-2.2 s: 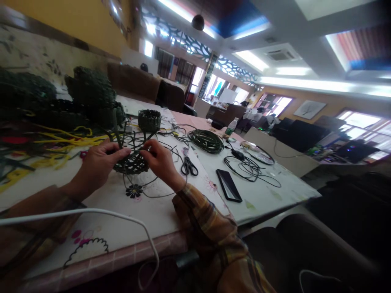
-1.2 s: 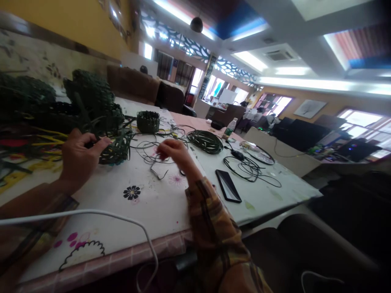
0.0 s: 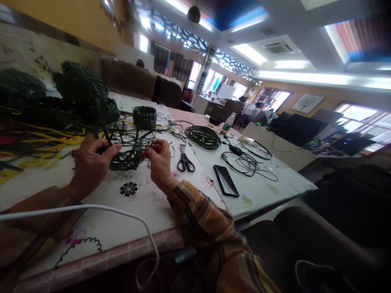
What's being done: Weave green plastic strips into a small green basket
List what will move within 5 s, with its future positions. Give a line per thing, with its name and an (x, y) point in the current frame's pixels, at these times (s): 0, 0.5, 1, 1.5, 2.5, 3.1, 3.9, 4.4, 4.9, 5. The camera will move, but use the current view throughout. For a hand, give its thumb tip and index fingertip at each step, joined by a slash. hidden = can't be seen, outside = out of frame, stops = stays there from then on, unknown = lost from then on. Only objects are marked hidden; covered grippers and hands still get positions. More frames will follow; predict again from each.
partly woven green basket: (125, 155) (125, 154) (125, 156) (136, 162) (127, 161) (126, 162) (122, 162) (119, 159) stops
left hand: (119, 145)/(112, 152) (119, 142)/(112, 149) (123, 145)/(123, 148) (135, 159)/(133, 163) (131, 154)/(131, 152) (128, 153)/(126, 150) (129, 154)/(128, 152) (121, 150)/(121, 149) stops
right hand: (146, 147)/(153, 143) (150, 148)/(158, 142) (136, 141)/(136, 141) (144, 129)/(144, 131) (136, 145)/(137, 150) (135, 157)/(131, 158) (129, 158)/(135, 163) (129, 160)/(136, 167) (128, 159)/(125, 159) (128, 159)/(124, 160)

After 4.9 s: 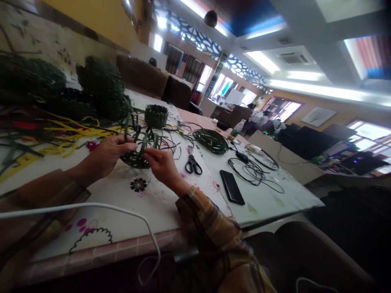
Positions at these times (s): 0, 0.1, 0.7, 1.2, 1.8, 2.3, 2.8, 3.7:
partly woven green basket: (136, 155) (136, 155) (143, 154) (142, 150) (144, 151) (144, 152) (145, 152) (141, 154)
left hand: (138, 147)/(134, 145) (138, 146)/(134, 145) (140, 142)/(143, 138) (140, 143)/(139, 136) (144, 148)/(141, 136) (142, 146)/(139, 136) (147, 150)/(142, 137) (142, 150)/(140, 152)
right hand: (142, 155)/(139, 154) (142, 155)/(138, 155) (147, 153)/(145, 155) (153, 148)/(151, 148) (157, 145)/(155, 147) (157, 145)/(154, 148) (145, 153)/(143, 159) (148, 153)/(151, 156)

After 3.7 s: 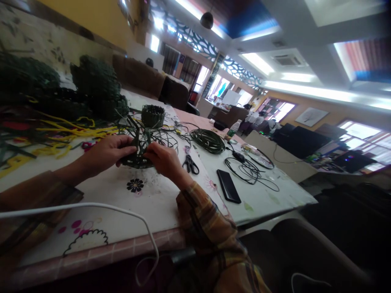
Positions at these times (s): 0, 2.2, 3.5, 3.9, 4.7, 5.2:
partly woven green basket: (137, 154) (143, 153) (144, 151) (145, 153) (143, 152) (147, 154)
right hand: (144, 153)/(148, 156) (156, 151)/(155, 127) (151, 147)/(156, 126) (154, 144)/(164, 123) (148, 149)/(156, 127) (155, 144)/(165, 122)

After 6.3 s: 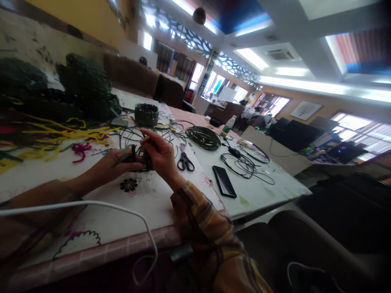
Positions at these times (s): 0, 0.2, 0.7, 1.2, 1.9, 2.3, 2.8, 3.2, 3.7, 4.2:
partly woven green basket: (140, 158) (136, 154) (131, 150) (131, 153) (134, 154) stops
left hand: (143, 165)/(140, 164) (141, 156)/(139, 153) (133, 148)/(128, 147) (135, 155)/(130, 153) (139, 157)/(130, 155) (138, 155)/(132, 154) (139, 155)/(133, 156) (138, 154)/(132, 156) (136, 153)/(130, 154) unknown
right hand: (146, 143)/(138, 130) (147, 142)/(143, 129) (138, 152)/(142, 157) (139, 154)/(138, 156) (134, 155)/(137, 156) (142, 151)/(141, 154) (142, 146)/(142, 150) (138, 153)/(134, 156) (138, 153)/(130, 153) (142, 151)/(140, 152)

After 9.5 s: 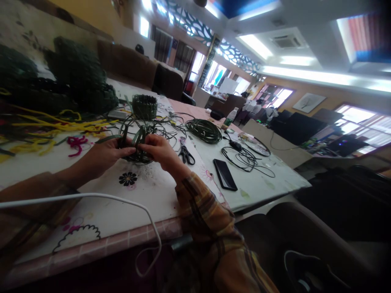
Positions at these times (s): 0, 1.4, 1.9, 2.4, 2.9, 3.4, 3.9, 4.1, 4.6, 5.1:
partly woven green basket: (137, 150) (133, 148) (133, 150) (139, 151) (139, 153) (130, 148) (124, 143) (124, 143) (124, 143) (127, 145)
left hand: (138, 150)/(134, 146) (137, 147)/(134, 144) (137, 147)/(134, 148) (138, 148)/(136, 148) (135, 152)/(134, 148) (133, 144)/(129, 145) (127, 139)/(123, 143) (126, 139)/(125, 141) (125, 139)/(121, 144) (131, 144)/(128, 145)
right hand: (136, 145)/(148, 147) (139, 140)/(147, 143) (133, 148)/(133, 150) (141, 145)/(147, 150) (145, 143)/(144, 150) (135, 142)/(135, 147) (137, 147)/(129, 144) (136, 146)/(131, 143) (134, 151)/(128, 145) (136, 145)/(140, 137)

